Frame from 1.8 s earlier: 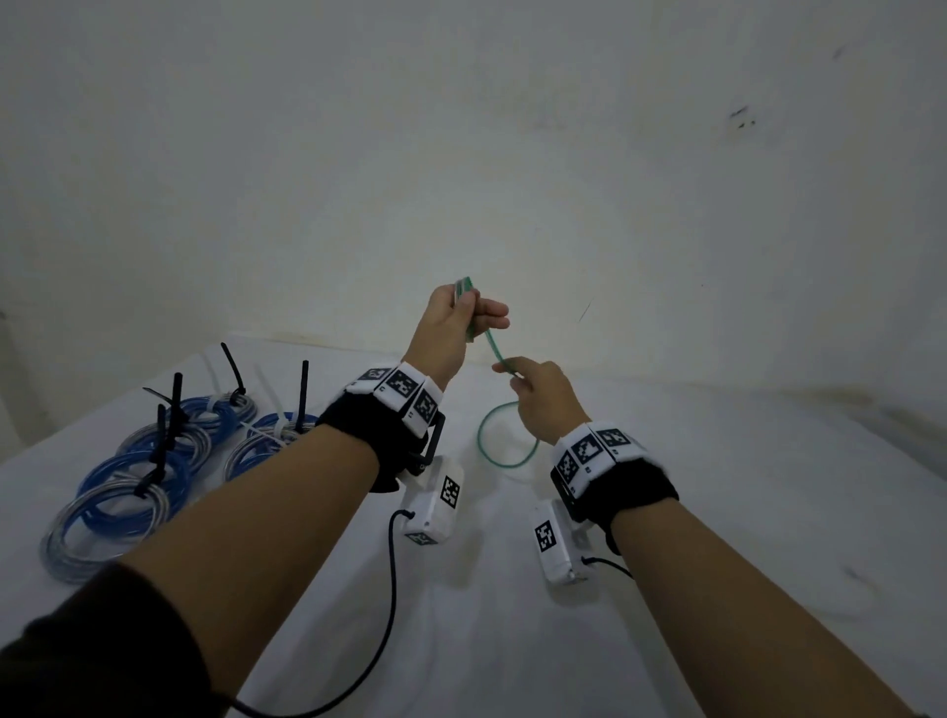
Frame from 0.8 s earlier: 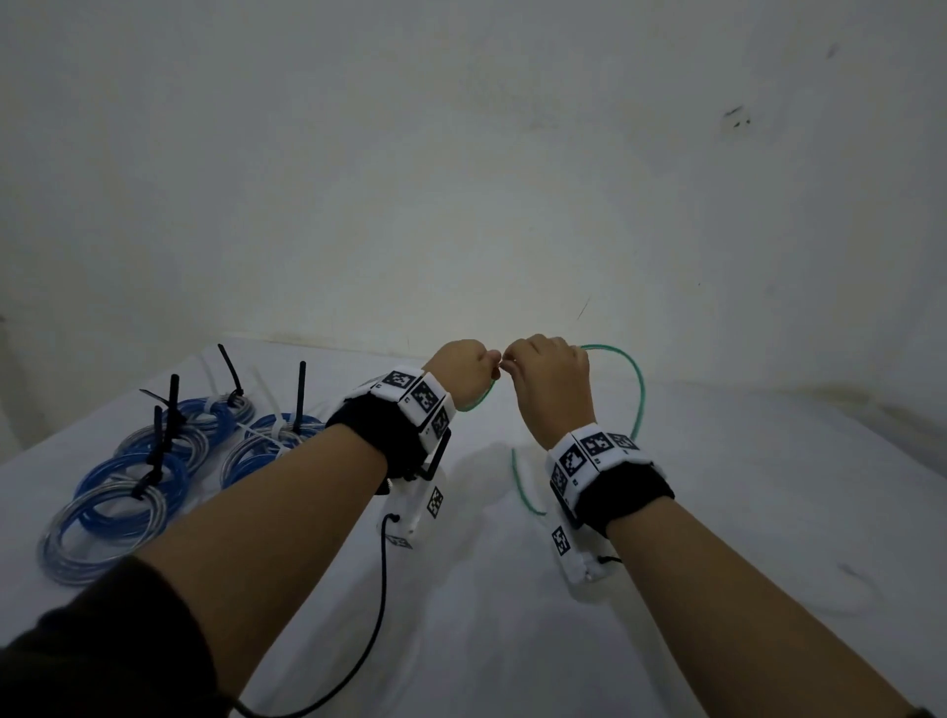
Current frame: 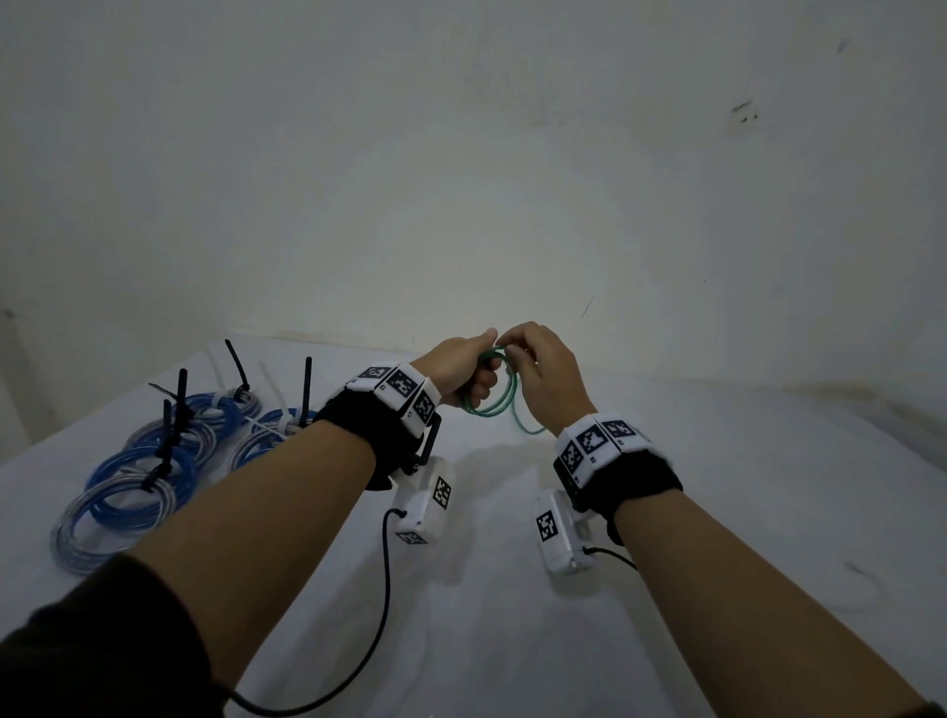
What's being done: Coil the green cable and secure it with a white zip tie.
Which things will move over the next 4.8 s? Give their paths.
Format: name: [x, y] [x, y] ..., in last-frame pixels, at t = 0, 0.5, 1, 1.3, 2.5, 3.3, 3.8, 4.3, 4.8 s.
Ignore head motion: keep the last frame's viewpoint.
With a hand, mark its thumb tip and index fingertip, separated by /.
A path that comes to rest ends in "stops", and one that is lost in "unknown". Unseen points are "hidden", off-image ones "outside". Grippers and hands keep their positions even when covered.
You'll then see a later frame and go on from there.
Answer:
green cable: [494, 383] [498, 335] [485, 296] [503, 330] [510, 376] [470, 320] [499, 362] [513, 388] [517, 349]
left hand: [495, 329]/[496, 364] [477, 292]/[490, 311] [474, 274]/[489, 281] [506, 330]/[504, 332] [512, 320]/[510, 358] [454, 280]/[468, 293] [503, 339]/[500, 361] [521, 351]/[522, 381] [517, 301]/[526, 341]
right hand: [514, 349]/[502, 348] [534, 381]/[514, 372] [541, 387]/[511, 372] [536, 370]/[517, 358] [532, 330]/[527, 347] [522, 404]/[500, 407] [520, 342]/[505, 358] [533, 343]/[544, 328] [539, 348]/[526, 328]

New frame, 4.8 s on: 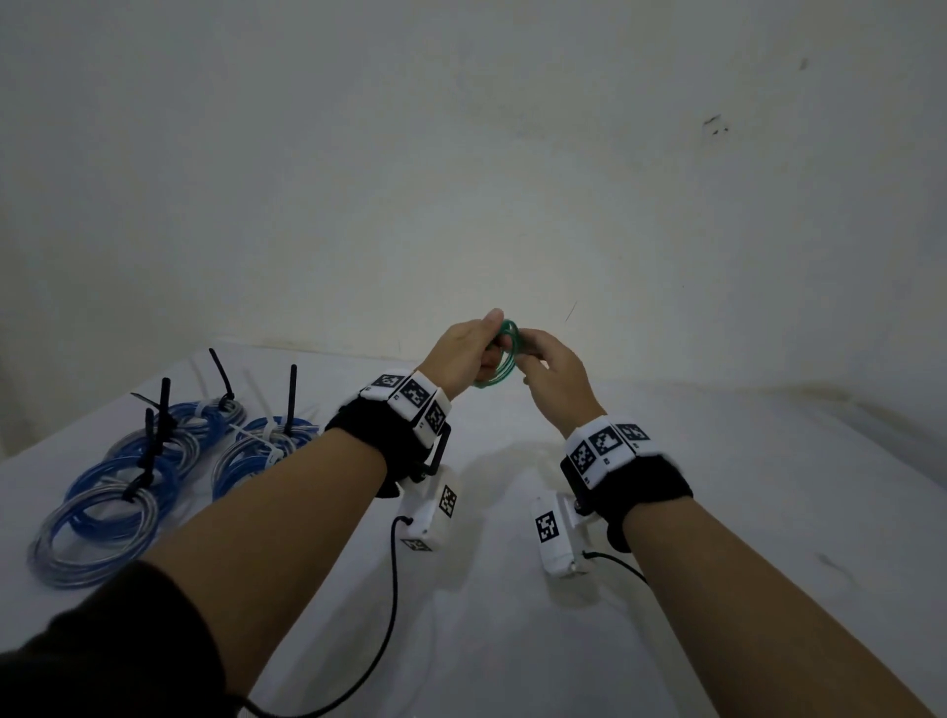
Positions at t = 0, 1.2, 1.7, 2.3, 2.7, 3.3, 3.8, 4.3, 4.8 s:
green cable: [499, 354] [548, 360] [585, 374] [588, 374] [586, 372] [595, 380] [607, 393] [614, 389] [619, 391]
left hand: [497, 307]/[507, 346] [539, 322]/[545, 345] [574, 345]/[590, 362] [574, 351]/[588, 354] [570, 352]/[583, 354] [582, 349]/[607, 359] [600, 347]/[617, 376] [598, 348]/[623, 369] [611, 339]/[632, 375]
right hand: [520, 353]/[507, 333] [572, 331]/[548, 336] [610, 343]/[583, 339] [621, 342]/[592, 338] [619, 340]/[590, 335] [629, 350]/[617, 350] [641, 367]/[628, 363] stops

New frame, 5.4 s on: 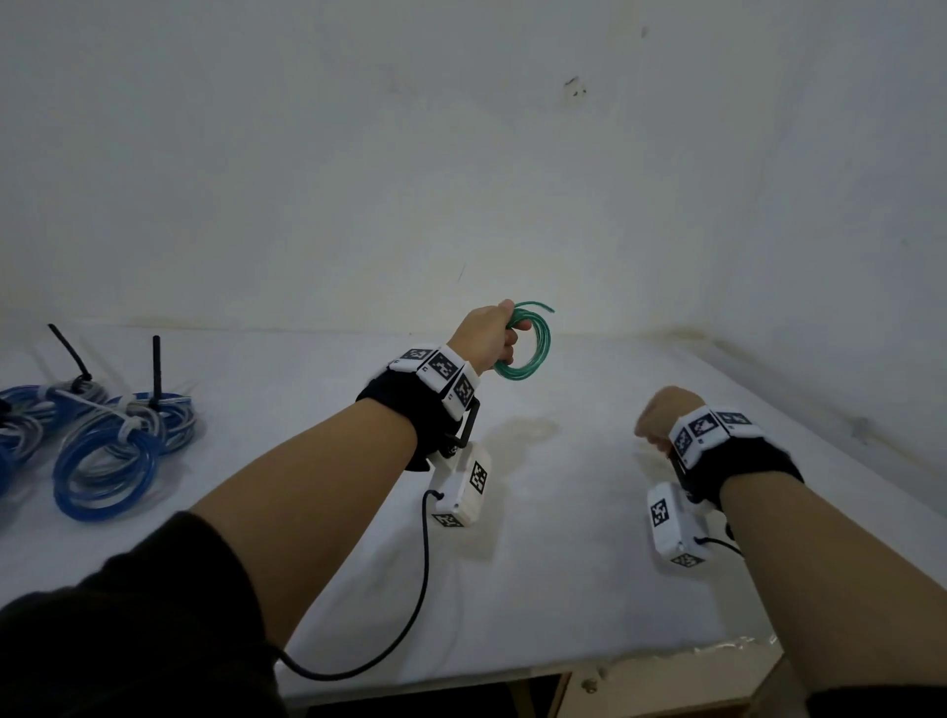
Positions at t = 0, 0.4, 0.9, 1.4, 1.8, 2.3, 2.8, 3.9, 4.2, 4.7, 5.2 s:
green cable: [524, 342] [537, 346] [512, 343] [457, 331] [427, 321] [412, 332] [397, 341] [385, 334] stops
white zip tie: hidden hidden [590, 403] [481, 318] [450, 297] [425, 285] [419, 272] [402, 311] [392, 312] stops
left hand: [507, 303]/[528, 331] [522, 307]/[542, 334] [496, 303]/[517, 332] [436, 290]/[457, 319] [403, 278]/[425, 306] [389, 289]/[406, 320] [392, 296]/[396, 312] [388, 286]/[386, 289] [383, 288]/[382, 289] [373, 287]/[375, 288] [383, 288]/[382, 289]
right hand: [634, 435]/[646, 430] [673, 471]/[681, 479] [603, 420]/[600, 417] [477, 338]/[477, 348] [447, 309]/[439, 327] [416, 311]/[413, 314] [407, 292]/[401, 306] [412, 288]/[401, 303] [402, 301]/[399, 312] [394, 296]/[390, 310] [395, 305]/[389, 311]

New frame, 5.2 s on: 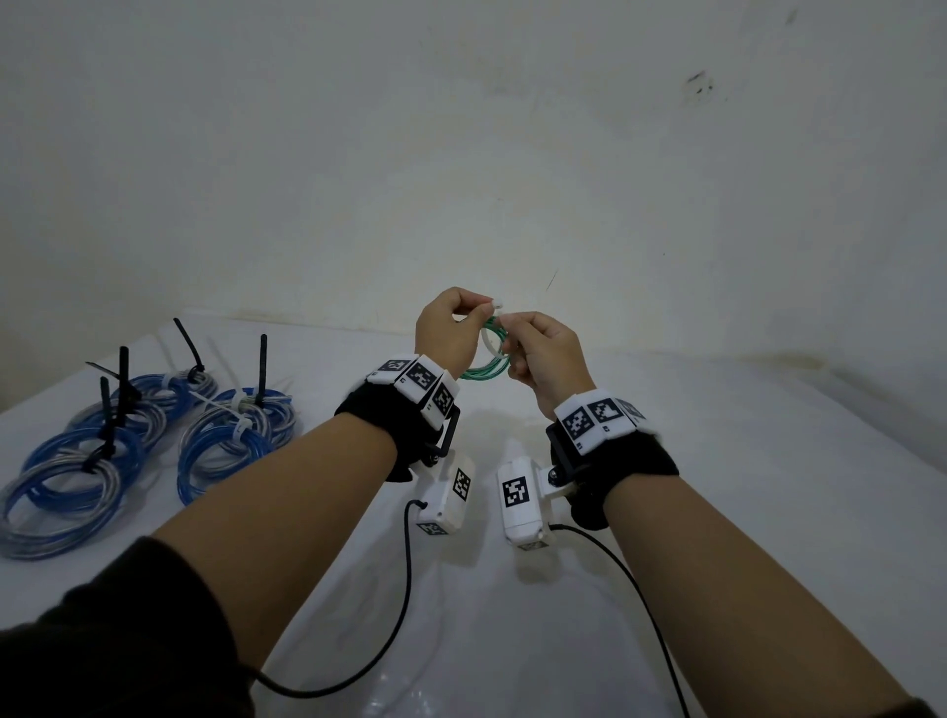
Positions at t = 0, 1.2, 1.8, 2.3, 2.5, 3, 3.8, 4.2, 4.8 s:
white zip tie: [493, 329] [488, 330] [491, 328] [495, 330] [497, 327] [502, 331] [494, 332] [489, 348] [490, 343]
left hand: [489, 302]/[490, 304] [488, 309]/[491, 310] [488, 309]/[491, 312] [493, 317]/[496, 316] [491, 313]/[493, 314] [497, 316]/[498, 318] [490, 315]/[490, 317] [471, 307]/[469, 313] [473, 304]/[462, 311]

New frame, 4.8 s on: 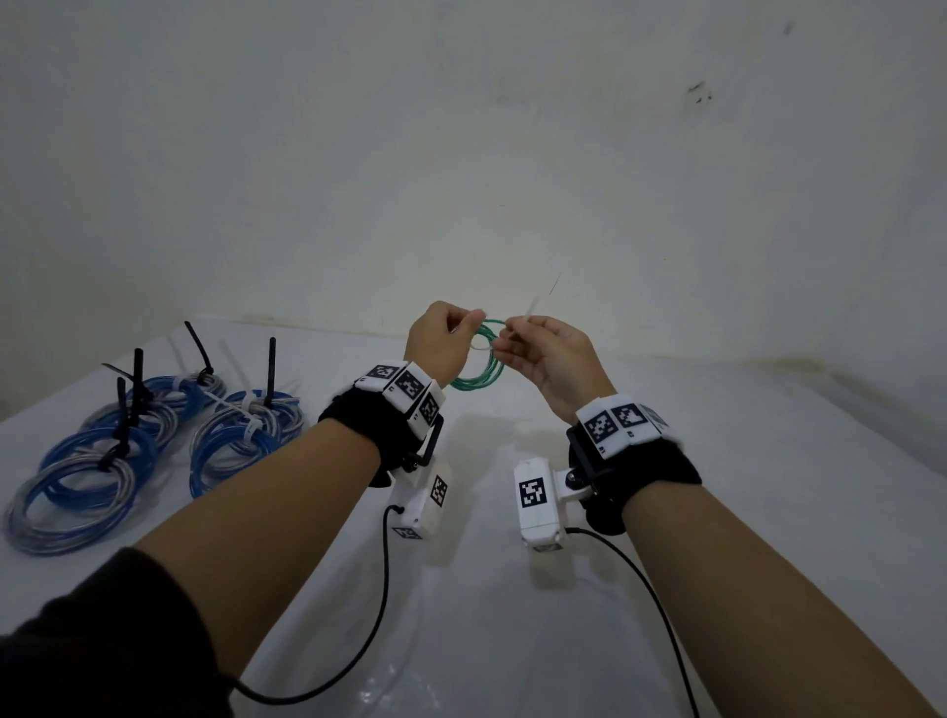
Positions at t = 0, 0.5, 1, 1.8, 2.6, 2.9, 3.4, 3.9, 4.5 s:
white zip tie: [494, 346] [493, 343] [496, 348] [491, 354] [504, 352] [505, 352] [505, 347] [504, 342] [491, 325]
left hand: [478, 308]/[467, 315] [465, 310]/[462, 311] [477, 306]/[470, 324] [475, 312]/[478, 315] [493, 308]/[492, 328] [487, 310]/[503, 316] [487, 310]/[489, 320] [484, 314]/[483, 316] [480, 305]/[487, 304]
right hand: [514, 323]/[506, 328] [528, 310]/[512, 326] [527, 317]/[515, 324] [504, 339]/[499, 341] [512, 337]/[515, 334] [512, 337]/[515, 333] [516, 335]/[516, 333] [524, 327]/[510, 322] [509, 310]/[495, 324]

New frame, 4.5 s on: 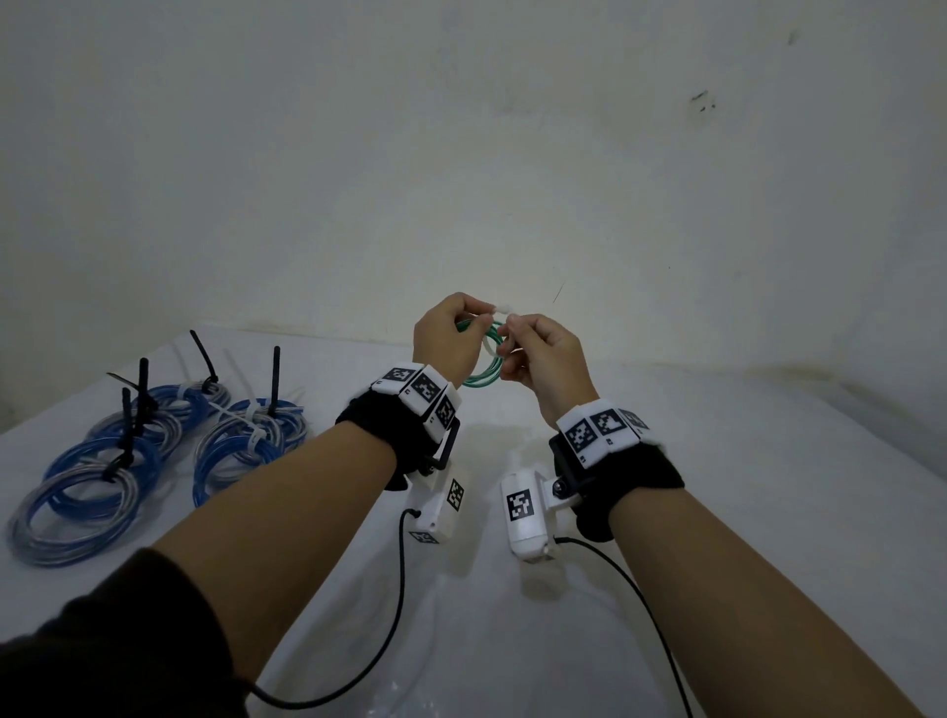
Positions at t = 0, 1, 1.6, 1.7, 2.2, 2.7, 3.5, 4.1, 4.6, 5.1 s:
white zip tie: [496, 335] [496, 334] [500, 328] [500, 329] [502, 333] [500, 335] [499, 340] [503, 335] [514, 332] [526, 338]
left hand: [485, 314]/[492, 313] [488, 315]/[490, 316] [486, 321]/[499, 318] [487, 323]/[499, 319] [490, 326]/[496, 325] [488, 326]/[494, 325] [488, 332]/[492, 331] [495, 328]/[496, 331] [504, 319]/[505, 322] [514, 330]/[519, 334]
right hand: [513, 319]/[500, 333] [506, 326]/[493, 337] [505, 327]/[497, 341] [505, 326]/[496, 342] [507, 324]/[506, 342] [507, 329]/[506, 340] [503, 336]/[502, 347] [507, 327]/[500, 325] [514, 316]/[512, 316] [534, 314]/[530, 321]

